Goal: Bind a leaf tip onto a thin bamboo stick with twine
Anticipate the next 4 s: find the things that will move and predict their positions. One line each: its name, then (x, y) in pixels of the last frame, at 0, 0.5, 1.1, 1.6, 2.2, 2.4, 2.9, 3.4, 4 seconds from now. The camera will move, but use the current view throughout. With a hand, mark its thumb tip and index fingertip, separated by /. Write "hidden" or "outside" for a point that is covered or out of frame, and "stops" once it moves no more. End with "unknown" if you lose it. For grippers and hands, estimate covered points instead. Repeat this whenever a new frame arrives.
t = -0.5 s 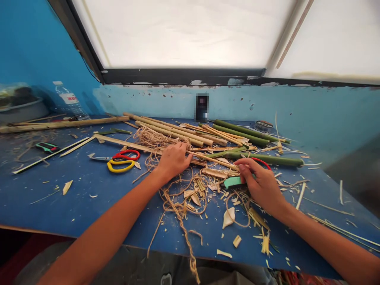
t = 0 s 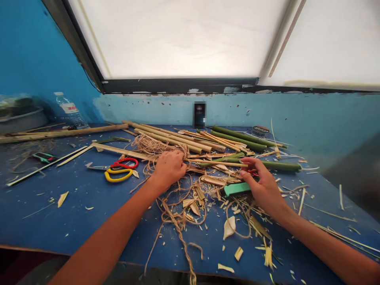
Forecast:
thin bamboo stick with split end: (218, 141) (218, 141) (218, 141) (220, 140) (226, 128) (222, 150) (244, 147) (228, 172) (234, 170)
tangled jute twine: (154, 148) (156, 148) (156, 148) (156, 148) (156, 148) (153, 145) (164, 152) (151, 145) (151, 145)
left hand: (183, 161)/(182, 160) (203, 173)/(200, 159) (201, 176)/(201, 160) (198, 173)/(200, 159) (200, 163)/(199, 148) (192, 146)/(189, 137) (165, 130)/(163, 137) (204, 173)/(210, 168) (208, 174)/(228, 164)
right hand: (241, 170)/(241, 161) (236, 179)/(231, 173) (239, 156)/(236, 156) (230, 138)/(232, 143) (245, 137)/(244, 137) (249, 163)/(248, 163) (268, 166)/(263, 169) (259, 180)/(252, 175) (252, 182)/(243, 173)

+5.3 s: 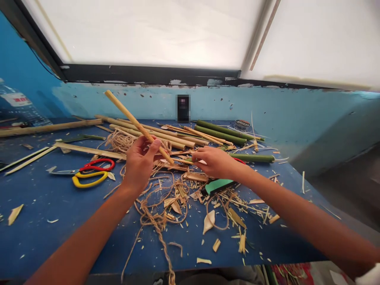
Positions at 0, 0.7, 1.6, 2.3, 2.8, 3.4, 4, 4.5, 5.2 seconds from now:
thin bamboo stick with split end: (140, 127) (151, 130) (168, 143) (156, 142) (159, 149) (161, 153) (169, 151) (178, 159) (180, 156)
slender pale bamboo stick: (189, 162) (196, 158) (200, 158) (197, 156) stops
leaf-shaped bamboo tip: (204, 162) (204, 162) (204, 162) (204, 162) (204, 162) (203, 165) (203, 175) (203, 175) (206, 176)
left hand: (161, 139)/(158, 140) (168, 143)/(166, 144) (180, 155)/(177, 141) (181, 157)/(179, 147) (188, 164)/(183, 150) (185, 160)/(177, 144) (196, 175)/(195, 178) (193, 171)/(194, 183) (196, 175)/(194, 193)
right hand: (196, 163)/(194, 164) (212, 172)/(211, 177) (208, 171)/(209, 175) (218, 158)/(218, 158) (207, 166)/(203, 166) (209, 173)/(210, 169) (209, 175)/(214, 172) (217, 171)/(210, 168) (213, 175)/(205, 169)

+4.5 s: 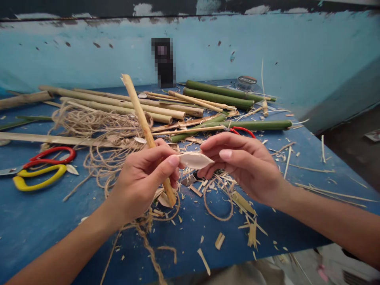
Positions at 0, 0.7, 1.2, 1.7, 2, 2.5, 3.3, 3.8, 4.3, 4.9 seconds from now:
thin bamboo stick with split end: (149, 139) (155, 133) (125, 139) (134, 140) (129, 139) (120, 141) (128, 162) (134, 167) (130, 167) (119, 173)
leaf-shaped bamboo tip: (195, 160) (200, 161) (205, 160) (208, 159) (206, 163) (207, 163) (200, 170) (200, 166) stops
left hand: (178, 157)/(181, 174) (184, 162)/(183, 188) (148, 142)/(140, 103) (155, 147)/(151, 109) (161, 153)/(151, 108) (170, 161)/(168, 138) (177, 173)/(197, 157) (178, 171)/(191, 159) (181, 171)/(189, 155) (182, 172)/(188, 159)
right hand: (216, 153)/(205, 149) (210, 161)/(197, 152) (212, 166)/(208, 157) (212, 166)/(210, 159) (209, 170)/(208, 165) (206, 166)/(210, 169) (204, 173)/(202, 175) (204, 168)/(199, 171) (205, 161)/(198, 157) (200, 170)/(196, 162)

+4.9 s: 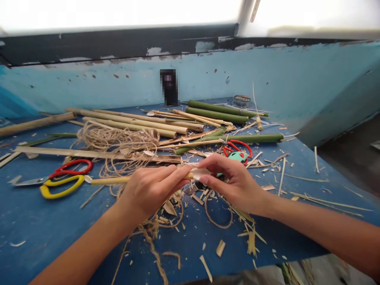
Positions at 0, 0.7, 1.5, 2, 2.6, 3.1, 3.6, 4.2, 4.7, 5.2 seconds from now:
thin bamboo stick with split end: (140, 179) (155, 189) (171, 155) stops
leaf-shaped bamboo tip: (201, 173) (205, 172) hidden hidden (212, 157) stops
green utility knife: (232, 161) (232, 161) (232, 161) (232, 161) (232, 161) (232, 161) (232, 161) (221, 176) (241, 161) hidden
tangled jute twine: (118, 141) (118, 141) (118, 141) (116, 147) (115, 140) (127, 145) (138, 149) (130, 148) (132, 149) (129, 152)
left hand: (186, 181)/(191, 169) (190, 187)/(195, 172) (170, 169)/(169, 170) (174, 172)/(182, 178) (149, 136)/(153, 140) (76, 90)/(82, 112) unknown
right hand: (201, 179)/(198, 172) (206, 173)/(204, 174) (192, 217)/(189, 214) (174, 204)/(175, 205) (293, 22)/(283, 31) outside unknown

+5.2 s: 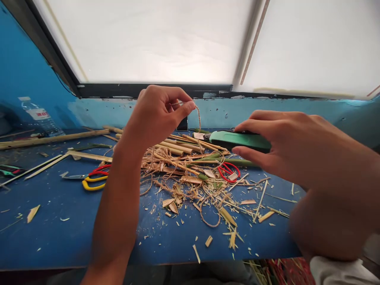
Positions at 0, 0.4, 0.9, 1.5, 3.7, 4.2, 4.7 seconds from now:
thin bamboo stick with split end: (177, 164) (177, 164) (177, 164) (177, 164) (177, 164) (181, 168) (187, 147)
leaf-shaped bamboo tip: (209, 173) (209, 173) (209, 173) (209, 173) (209, 173) (209, 173) (212, 145)
green utility knife: (239, 141) (248, 105) (246, 101) (243, 94) hidden (228, 144) (228, 144)
tangled jute twine: (151, 162) (150, 156) (149, 153) (148, 150) (141, 152) (129, 145) (129, 145)
short length of jute twine: hidden hidden hidden hidden (212, 130) (281, 114) outside
left hand: (195, 105)/(194, 111) (189, 128)/(184, 131) unknown
right hand: (236, 152)/(234, 139) (242, 115)/(248, 103) (242, 112)/(241, 94) (243, 103)/(241, 86) (205, 131)/(192, 123) outside/(364, 68) (319, 69)/(294, 83)

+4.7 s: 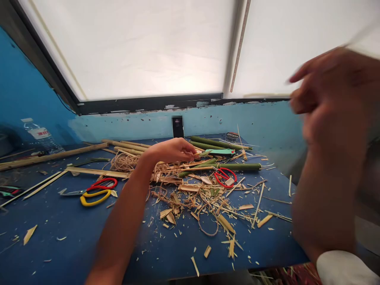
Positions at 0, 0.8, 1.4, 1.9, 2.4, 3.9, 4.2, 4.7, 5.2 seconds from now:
thin bamboo stick with split end: (181, 157) (188, 137) (200, 142) (198, 145) (190, 140) (193, 157) (193, 154) (178, 123) (150, 138)
leaf-shaped bamboo tip: (205, 153) (221, 113) (246, 102) (245, 107) (231, 93) (243, 138) (242, 131) (211, 82) (204, 111)
short length of jute twine: (353, 41) (235, 132) (321, 131) (311, 144) (280, 135) (215, 138) (211, 135) (199, 113) (195, 129)
left hand: (195, 160)/(196, 160) (206, 136)/(199, 143) (215, 136)/(220, 152) (216, 129)/(214, 152) (208, 120)/(216, 142) (214, 138)/(224, 170) (215, 144)/(217, 166) (197, 109)/(191, 111) (192, 124)/(186, 124)
right hand: (283, 83)/(266, 95) (218, 123)/(214, 125) (231, 118)/(228, 120) (228, 124)/(228, 128) (241, 134)/(234, 88) (208, 134)/(216, 138) (210, 136)/(211, 139) (206, 132)/(208, 138) (211, 142)/(208, 146)

